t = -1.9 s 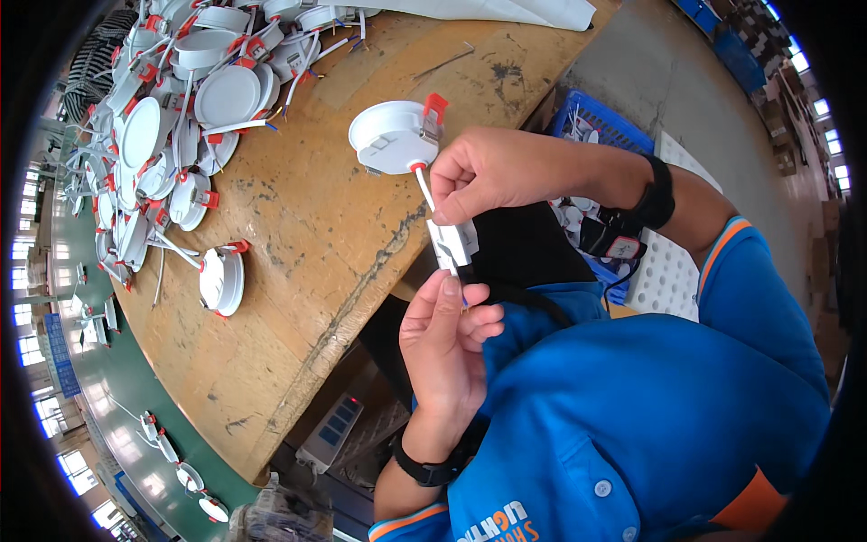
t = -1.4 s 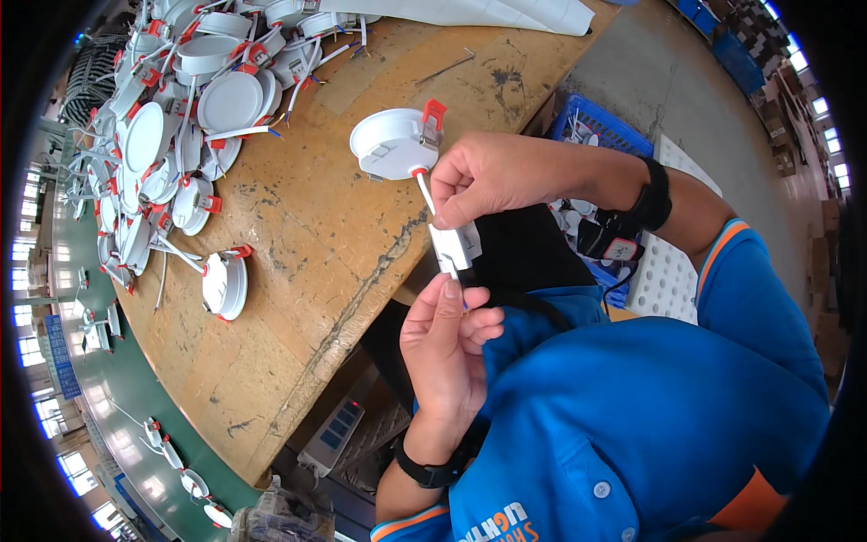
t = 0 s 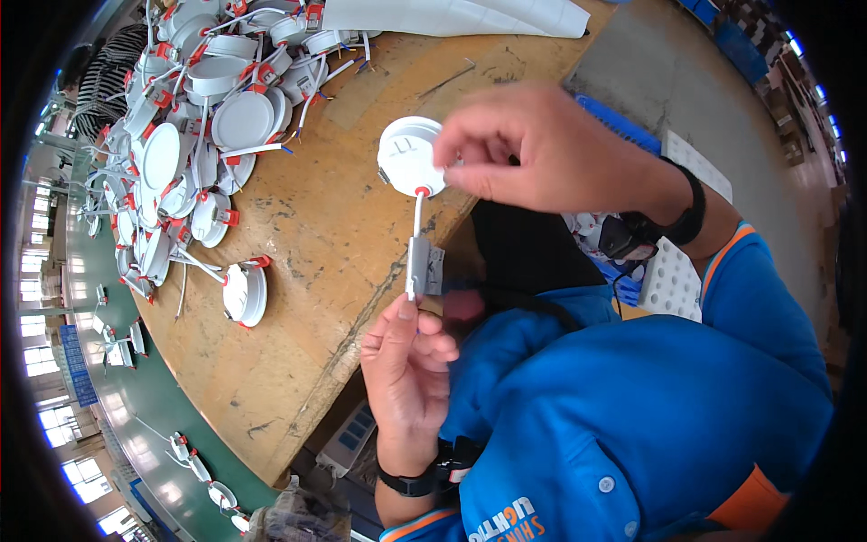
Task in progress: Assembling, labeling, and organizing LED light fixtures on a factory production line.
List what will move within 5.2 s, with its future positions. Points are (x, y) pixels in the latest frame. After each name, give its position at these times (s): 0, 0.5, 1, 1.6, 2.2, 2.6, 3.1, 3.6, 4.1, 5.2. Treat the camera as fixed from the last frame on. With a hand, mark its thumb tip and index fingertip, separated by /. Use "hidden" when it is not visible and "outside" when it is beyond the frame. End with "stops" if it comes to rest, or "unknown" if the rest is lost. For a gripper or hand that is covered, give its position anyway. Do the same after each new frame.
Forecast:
white round downlight with red clips and tagged cable: (413, 157) (418, 202) (414, 216) (413, 227) (406, 235) (410, 243) (413, 255) (419, 268) (419, 273) (411, 271)
printed cable label: (424, 267) (371, 277) (351, 266) (349, 266) (339, 276) (335, 280) (327, 288) (323, 285) (320, 293) (323, 293)
left hand: (399, 302)/(416, 294) (346, 315)/(359, 308) (264, 316)/(310, 288) (341, 303)/(309, 296) (336, 296)/(322, 298) (320, 295)/(317, 302) (300, 303)/(305, 304) (300, 301)/(304, 302) (315, 304)/(288, 290) (324, 312)/(280, 291)
right hand: (465, 188)/(454, 171) (454, 225)/(395, 184) (438, 223)/(409, 195) (398, 244)/(383, 236) (381, 254)/(373, 249) (374, 262)/(378, 256) (368, 268)/(368, 265) (360, 270)/(367, 266) (361, 275)/(361, 266) (354, 264)/(352, 252)

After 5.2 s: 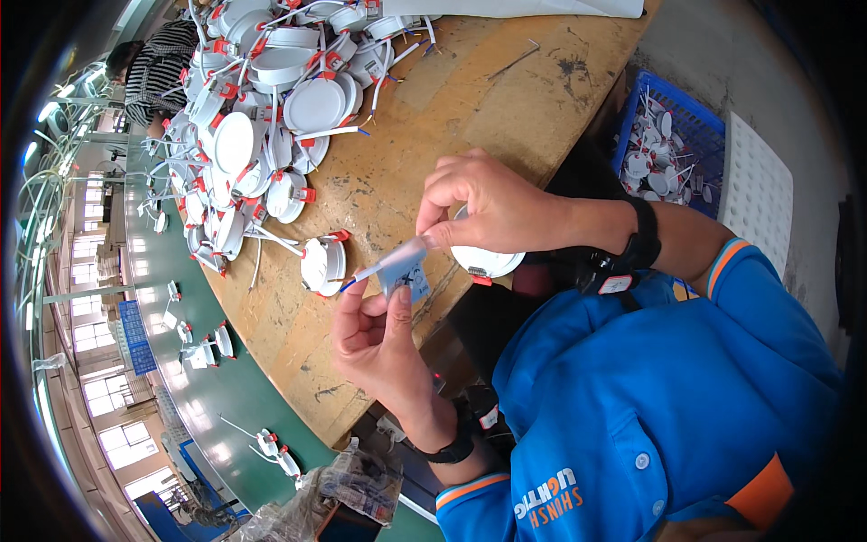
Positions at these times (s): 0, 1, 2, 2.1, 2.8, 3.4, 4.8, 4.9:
white round downlight with red clips and tagged cable: (486, 252) (476, 250) (473, 241) (473, 242) (468, 248) (468, 232) (464, 240) (461, 242)
printed cable label: (402, 271) (388, 250) (385, 237) (385, 237) (381, 240) (380, 236) (370, 251) (369, 254)
left hand: (403, 289)/(361, 269) (390, 255)/(390, 248) (386, 241)/(394, 246) (386, 241)/(394, 246) (385, 247)/(391, 253) (383, 253)/(374, 246) (380, 248)/(373, 236) (379, 249)/(373, 237)
right hand: (432, 244)/(431, 233) (426, 234)/(425, 223) (366, 211)/(379, 192) (366, 211)/(379, 191) (366, 208)/(374, 185) (361, 212)/(367, 185) (412, 248)/(412, 236) (412, 249)/(410, 237)

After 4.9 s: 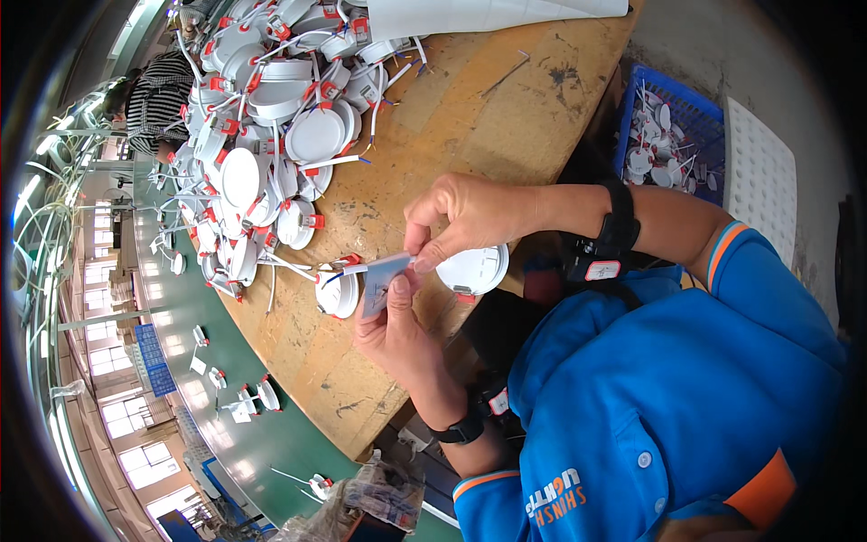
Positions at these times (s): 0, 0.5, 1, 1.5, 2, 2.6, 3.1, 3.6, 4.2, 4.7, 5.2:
white round downlight with red clips and tagged cable: (471, 266) (463, 256) (465, 250) (458, 241) (469, 251) (455, 239) (454, 236) (443, 245) stops
printed cable label: (383, 282) (386, 278) (386, 266) (373, 264) (376, 264) (371, 260) (369, 263) (364, 282) (365, 276) (366, 275) (361, 254)
left hand: (393, 277)/(385, 264) (392, 276)/(384, 261) (393, 268)/(390, 257) (382, 273)/(392, 265) (382, 281)/(395, 277) (371, 251)/(366, 244) (363, 261)/(368, 253) (359, 274)/(367, 271) (373, 260)/(370, 260) (377, 259)/(373, 259) (367, 270)/(370, 266)
right hand: (425, 277)/(421, 263) (415, 260)/(411, 250) (424, 244)/(415, 232) (339, 262)/(340, 250) (347, 250)/(358, 233) (346, 261)/(349, 242) (390, 245)/(377, 239) (397, 253)/(391, 245) (400, 252)/(398, 246) (398, 254)/(397, 247) (392, 237)/(397, 234)

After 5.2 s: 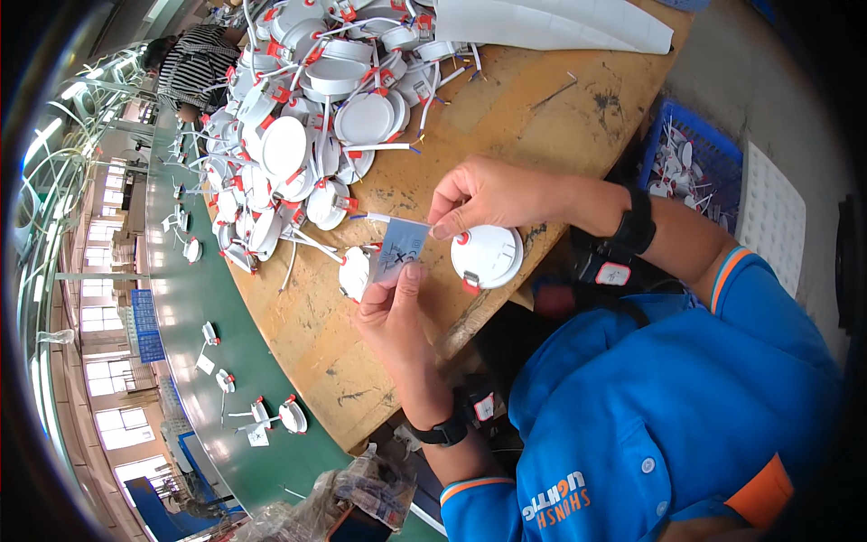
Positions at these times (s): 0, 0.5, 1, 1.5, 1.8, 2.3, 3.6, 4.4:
white round downlight with red clips and tagged cable: (486, 255) (470, 258) (449, 264) (460, 269) (461, 269) (438, 262) (475, 436) outside
printed cable label: (401, 249) (405, 200) (376, 261) (411, 250) (411, 247) (377, 250) (438, 415) hidden
left hand: (405, 266)/(407, 263) (414, 258)/(412, 253) (397, 281)/(403, 280) (421, 276)/(423, 279) (427, 274)/(429, 280) (387, 284)/(390, 284) (435, 453)/(427, 453) outside
right hand: (438, 237)/(440, 235) (438, 219)/(438, 223) (429, 275)/(430, 260) (417, 280)/(402, 266) (421, 272)/(422, 258) (383, 242)/(364, 217) (470, 262)/(471, 259) (503, 222)/(439, 237)

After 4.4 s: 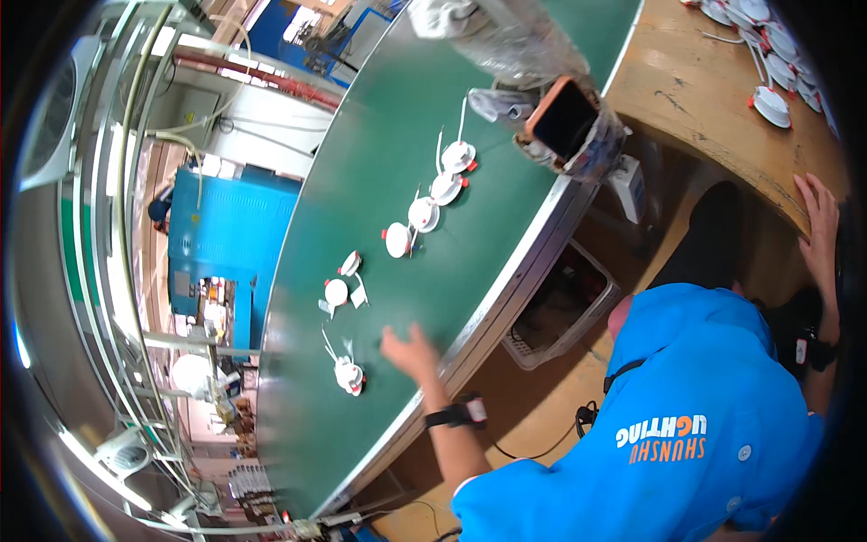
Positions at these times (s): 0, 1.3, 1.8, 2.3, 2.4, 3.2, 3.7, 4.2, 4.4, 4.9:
white round downlight with red clips: (344, 367) (344, 367) (350, 389) (313, 414) (335, 398) (353, 304) hidden hidden hidden hidden
white round downlight with red clips: (424, 214) (424, 214) (424, 214) (424, 214) (424, 214) (388, 297) (421, 291) (430, 297) (418, 306) hidden
white round downlight with red clips: (397, 240) (397, 240) (397, 240) (397, 240) (397, 240) (397, 240) (376, 284) (407, 279) (409, 320) hidden
white round downlight with red clips: (446, 188) (446, 188) (446, 188) (446, 188) (446, 188) (446, 188) (446, 188) (460, 237) (494, 224) (816, 373)
white round downlight with red clips: (458, 157) (458, 157) (458, 157) (458, 157) (458, 157) (458, 157) (451, 193) (452, 218) (495, 222) hidden
left hand: (409, 330)/(386, 333) (315, 380)/(310, 389) (336, 372)/(329, 373) (281, 384)/(272, 384) (321, 354)/(306, 349) (357, 254)/(361, 273) (415, 245)/(405, 245) (406, 258)/(404, 260) (406, 260)/(404, 261) (441, 228)/(439, 227)

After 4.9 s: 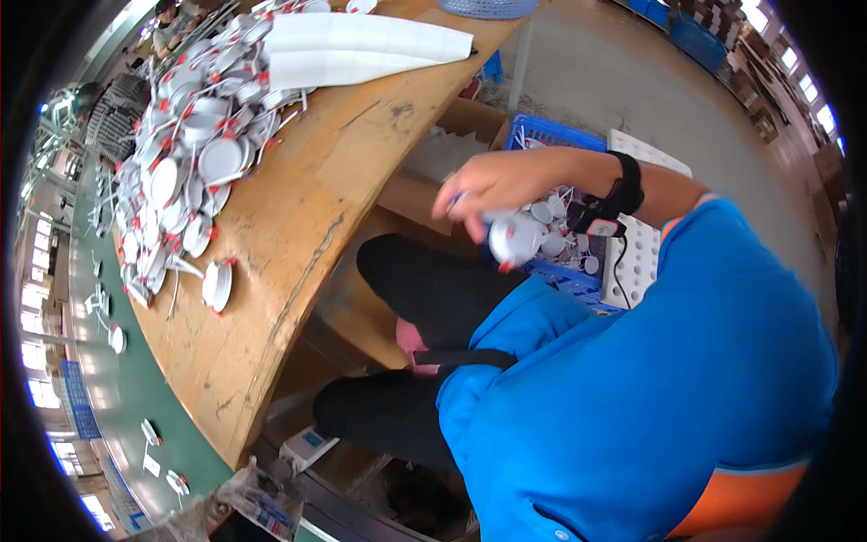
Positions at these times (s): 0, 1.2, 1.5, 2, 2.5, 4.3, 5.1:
white round downlight with red clips: hidden (523, 166) (554, 193) hidden hidden hidden hidden
white round downlight with red clips: hidden (504, 245) (546, 221) hidden hidden hidden hidden
white round downlight with red clips: hidden hidden hidden hidden hidden outside (206, 297)
left hand: outside (508, 188)/(506, 181) (554, 194)/(549, 176) (511, 228)/(491, 195) outside outside (172, 257)/(196, 265)
right hand: (462, 216)/(445, 222) (553, 246)/(549, 245) (580, 264)/(575, 257) (574, 241)/(558, 229) (427, 129)/(419, 130) (297, 348)/(294, 348) (371, 252)/(340, 257)

